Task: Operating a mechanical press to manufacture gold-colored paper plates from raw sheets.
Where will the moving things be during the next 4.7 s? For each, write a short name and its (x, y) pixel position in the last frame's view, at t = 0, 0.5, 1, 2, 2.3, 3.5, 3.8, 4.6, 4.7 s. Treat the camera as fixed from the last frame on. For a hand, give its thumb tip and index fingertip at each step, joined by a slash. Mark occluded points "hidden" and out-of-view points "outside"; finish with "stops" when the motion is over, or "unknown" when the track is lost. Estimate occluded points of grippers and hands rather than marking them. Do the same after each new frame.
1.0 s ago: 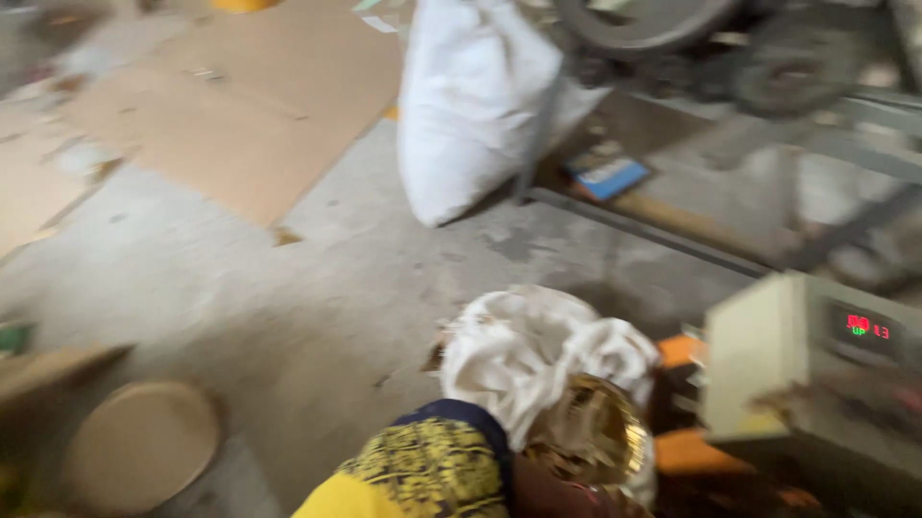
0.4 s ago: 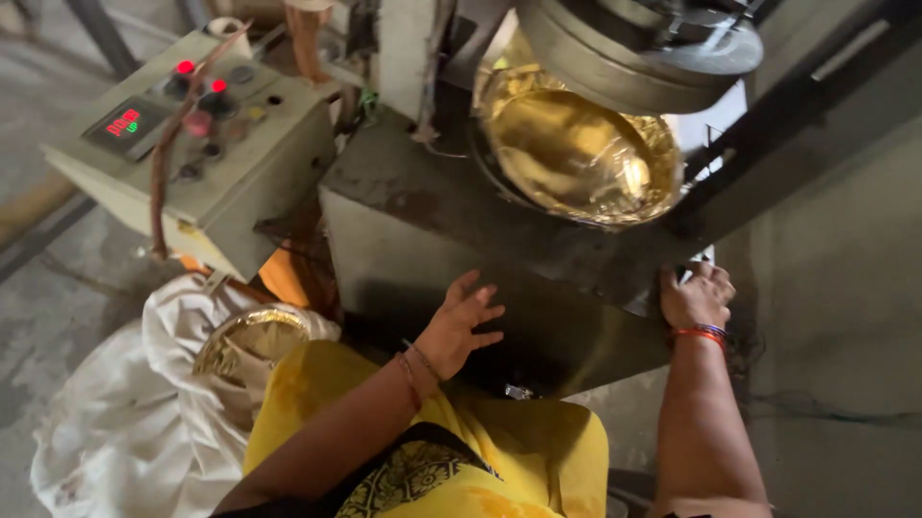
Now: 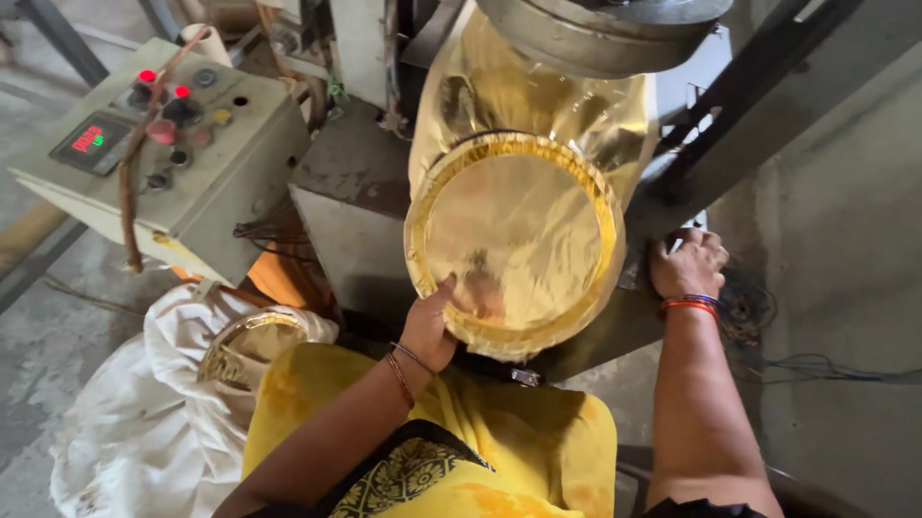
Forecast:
gold paper plate: (514, 242) (304, 200) (289, 153) (272, 140) stops
gold foil paper sheet: (533, 101) (533, 101) (533, 101) (541, 96) (545, 107) (538, 113) (540, 117) (490, 118) (488, 117)
left hand: (447, 280)/(461, 275) (252, 275)/(277, 271) (266, 195)/(298, 200) (447, 141)/(445, 140) (442, 155)/(440, 157) (441, 134)/(439, 137) (450, 135)/(447, 148) (467, 133)/(465, 138) (464, 133)/(464, 139)
right hand: (654, 235)/(680, 231) (673, 235)/(705, 229) (679, 240)/(716, 235) (664, 245)/(698, 236) (670, 234)/(694, 228) (665, 230)/(689, 225) stops

